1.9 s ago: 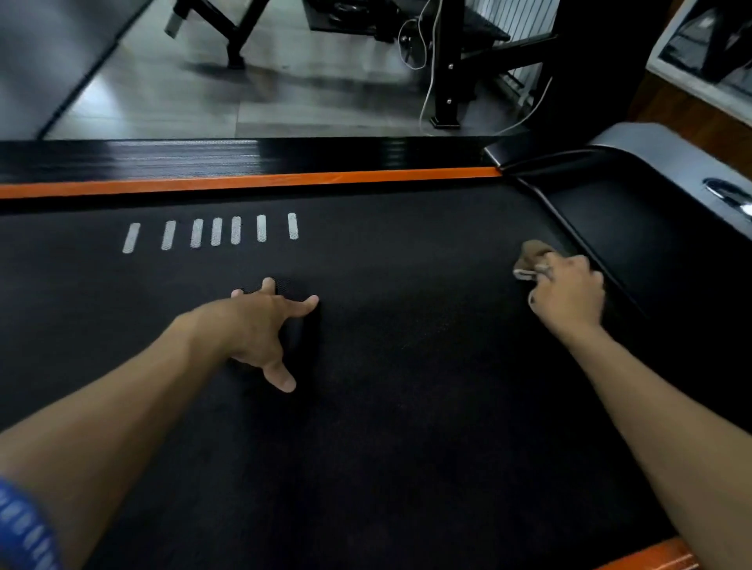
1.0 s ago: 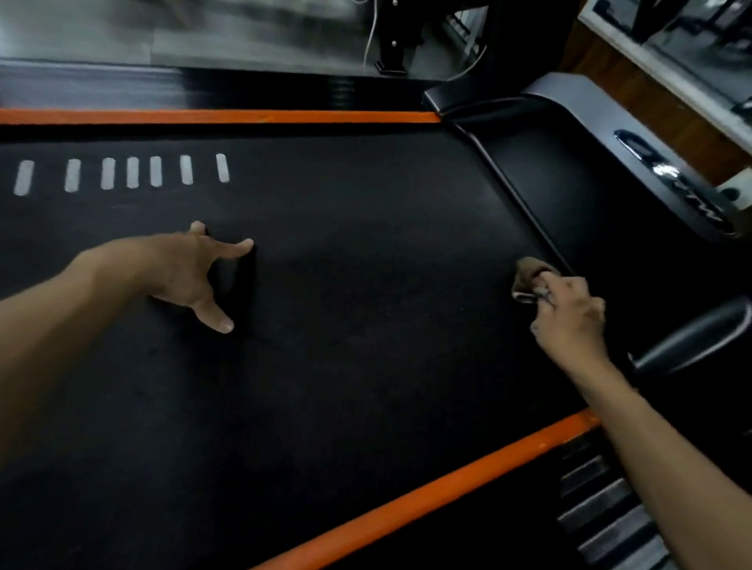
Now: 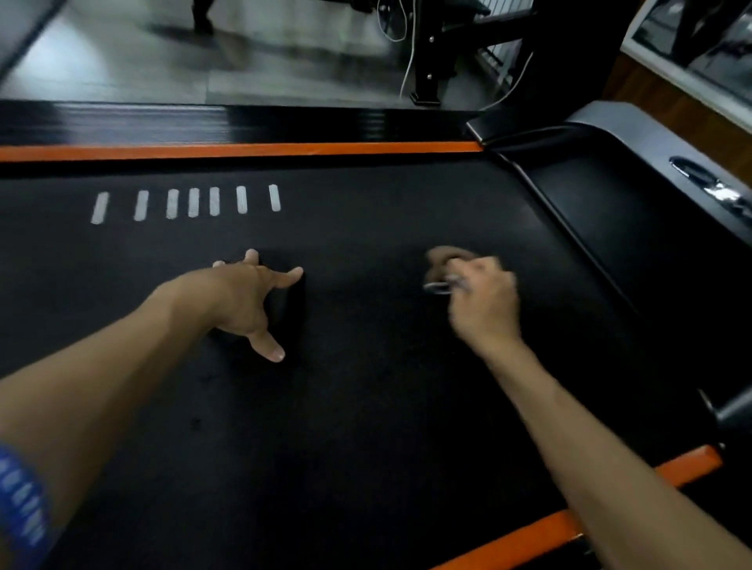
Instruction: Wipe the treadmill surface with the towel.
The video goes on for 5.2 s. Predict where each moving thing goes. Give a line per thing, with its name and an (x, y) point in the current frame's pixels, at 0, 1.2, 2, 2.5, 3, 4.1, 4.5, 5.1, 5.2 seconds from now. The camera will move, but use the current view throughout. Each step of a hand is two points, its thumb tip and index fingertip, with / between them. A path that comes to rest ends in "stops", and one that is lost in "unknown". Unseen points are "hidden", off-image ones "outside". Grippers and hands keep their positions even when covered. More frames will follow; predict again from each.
brown towel with white trim: (447, 268) (407, 248) (509, 214) (446, 207) (353, 178) (488, 181) (533, 260) (519, 209) (517, 207)
left hand: (277, 358)/(300, 263) (278, 362)/(300, 265) (344, 324)/(339, 243) (344, 322)/(338, 242) (342, 323)/(340, 241) (343, 322)/(340, 241) (347, 321)/(337, 242) stops
right hand: (447, 291)/(436, 278) (449, 254)/(436, 247) (495, 232)/(503, 222) (462, 218)/(458, 212) (362, 194)/(358, 188) (495, 197)/(503, 184) (546, 273)/(553, 263) (527, 223)/(536, 205) (522, 222)/(531, 206)

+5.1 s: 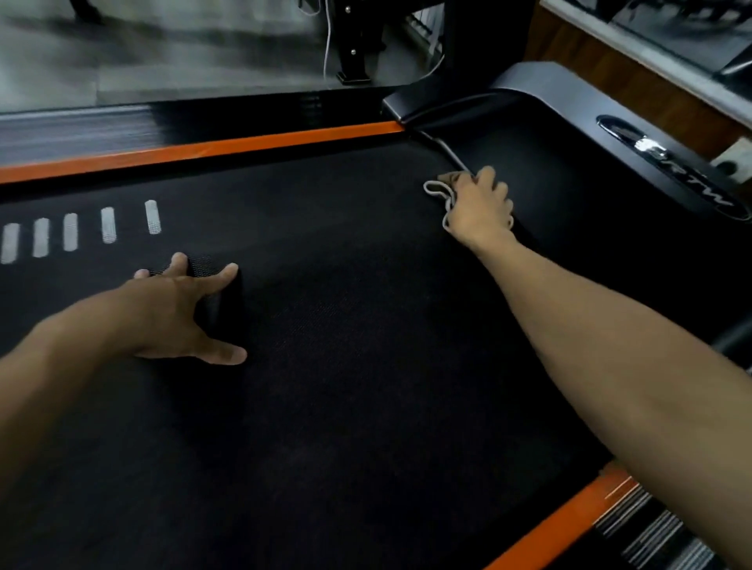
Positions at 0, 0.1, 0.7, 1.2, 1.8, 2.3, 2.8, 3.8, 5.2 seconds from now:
brown towel with white trim: (448, 192) (445, 189) (272, 261) (279, 229) (242, 354) (274, 218) (97, 458) (259, 218) (201, 205)
left hand: (248, 360)/(235, 261) (248, 361)/(236, 262) (244, 360)/(235, 258) (220, 352)/(200, 253) (193, 351)/(197, 264) (128, 411)/(120, 317) (129, 409)/(121, 307) (133, 409)/(125, 309) (131, 415)/(85, 301)
right hand: (457, 207)/(465, 185) (451, 206)/(460, 187) (300, 247)/(285, 231) (293, 241)/(276, 220) (297, 355)/(266, 333) (279, 232)/(285, 201) (162, 440)/(117, 423) (277, 229)/(267, 201) (232, 208)/(205, 186)

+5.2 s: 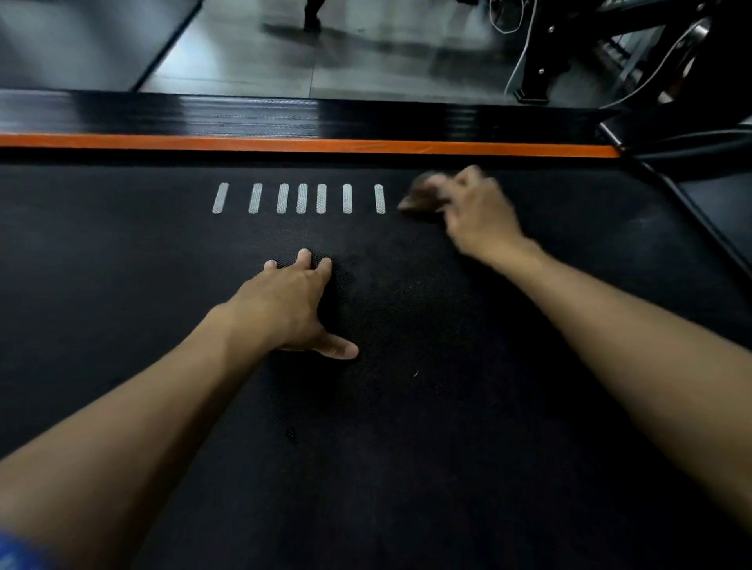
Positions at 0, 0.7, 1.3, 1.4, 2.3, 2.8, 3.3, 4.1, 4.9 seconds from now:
brown towel with white trim: (422, 196) (421, 176) (325, 508) (334, 476) (424, 341) (416, 433) (465, 456) (397, 389) (147, 539)
left hand: (353, 359)/(328, 256) (353, 357)/(328, 254) (313, 320)/(327, 256) (314, 318)/(328, 257) (320, 326)/(323, 274) (318, 327)/(324, 276) (320, 327)/(324, 276) (320, 328)/(324, 277) (191, 357)/(193, 307)
right hand: (448, 204)/(429, 180) (436, 189)/(424, 165) (376, 537)/(324, 496) (397, 492)/(345, 460) (428, 354)/(434, 351) (396, 458)/(403, 372) (418, 422)/(408, 392) (387, 466)/(348, 427) (195, 565)/(151, 544)

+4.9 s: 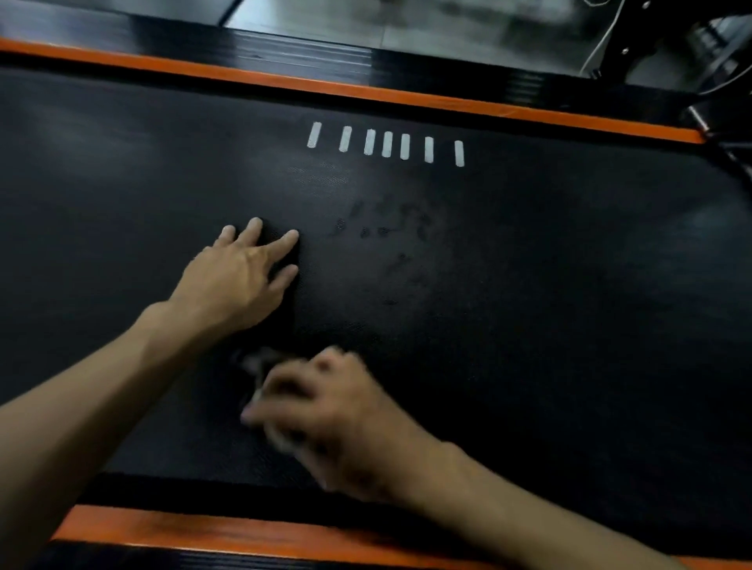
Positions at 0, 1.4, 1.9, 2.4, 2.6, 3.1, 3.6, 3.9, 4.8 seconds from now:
brown towel with white trim: (268, 388) (355, 318) (309, 291) (344, 224) (352, 231) (303, 213) (372, 122) (355, 120) (301, 194)
left hand: (293, 264)/(294, 225) (294, 266)/(293, 227) (293, 275)/(289, 233) (296, 277)/(290, 230) (297, 275)/(291, 228) (303, 272)/(295, 228) (301, 269)/(295, 222) (295, 266)/(291, 219) (175, 284)/(179, 235)
right hand: (302, 413)/(270, 393) (401, 317)/(372, 295) (329, 318)/(309, 293) (357, 266)/(337, 234) (395, 235)/(376, 216) (328, 230)/(297, 202) (362, 148)/(352, 125) (371, 130)/(355, 112) (308, 224)/(284, 207)

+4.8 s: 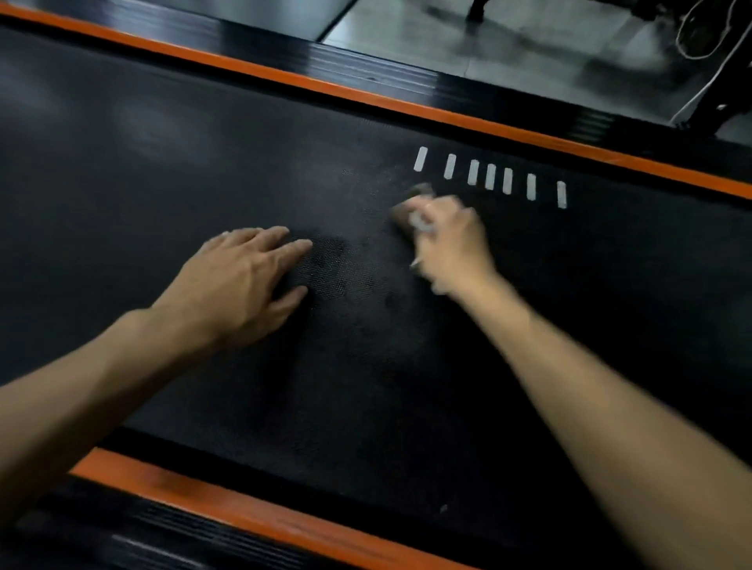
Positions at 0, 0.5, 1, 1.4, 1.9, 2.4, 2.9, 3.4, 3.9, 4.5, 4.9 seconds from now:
brown towel with white trim: (414, 216) (475, 243) (419, 288) (200, 405) (313, 245) (310, 248) (174, 372) (328, 268) stops
left hand: (305, 288)/(302, 240) (252, 320)/(244, 259) (219, 324)/(204, 256) (223, 298)/(203, 232) (207, 275)/(186, 219) (160, 279)/(137, 223) (110, 306)/(89, 241) (182, 252)/(187, 204) (228, 243)/(235, 204) (228, 254)/(231, 227) (209, 258)/(229, 216)
right hand: (417, 246)/(392, 225) (486, 262)/(475, 229) (452, 302)/(430, 268) (242, 402)/(208, 380) (325, 258)/(301, 242) (331, 258)/(316, 235) (214, 404)/(179, 377) (350, 291)/(331, 251) (351, 296)/(337, 256) (349, 291)/(336, 254) (344, 293)/(332, 252)

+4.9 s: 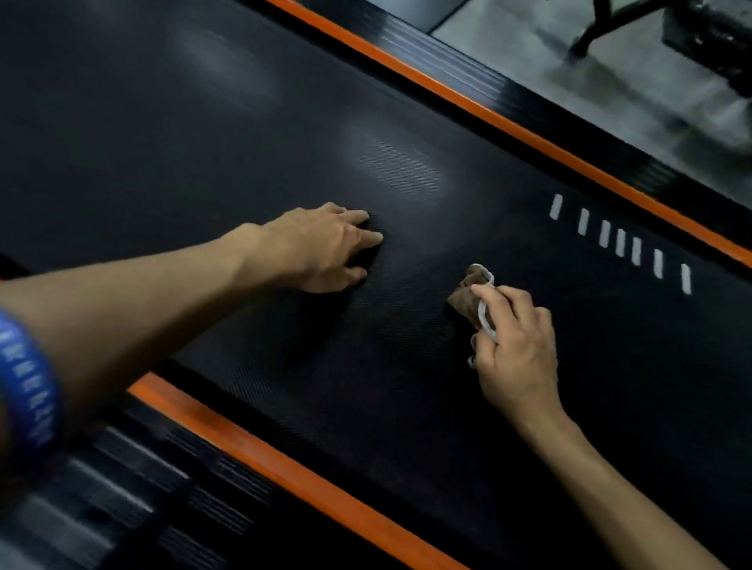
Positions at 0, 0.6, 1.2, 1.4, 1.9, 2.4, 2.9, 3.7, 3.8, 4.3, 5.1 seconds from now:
brown towel with white trim: (472, 300) (472, 297) (396, 297) (524, 217) (306, 301) (329, 228) (503, 213) (496, 187) (399, 183) (458, 180) (285, 204)
left hand: (368, 267)/(386, 226) (327, 307)/(341, 251) (316, 253)/(341, 216) (315, 237)/(351, 194) (303, 237)/(333, 190) (314, 199)/(335, 156) (314, 196)/(343, 129) (298, 201)/(317, 156) (303, 188)/(318, 144) (284, 182)/(304, 137) (243, 179)/(265, 136)
right hand: (485, 333)/(478, 288) (478, 336)/(475, 292) (419, 320)/(398, 302) (532, 212)/(518, 201) (338, 297)/(318, 271) (336, 259)/(316, 241) (496, 221)/(497, 201) (486, 197)/(486, 179) (402, 199)/(396, 180) (481, 184)/(473, 168) (327, 210)/(314, 194)

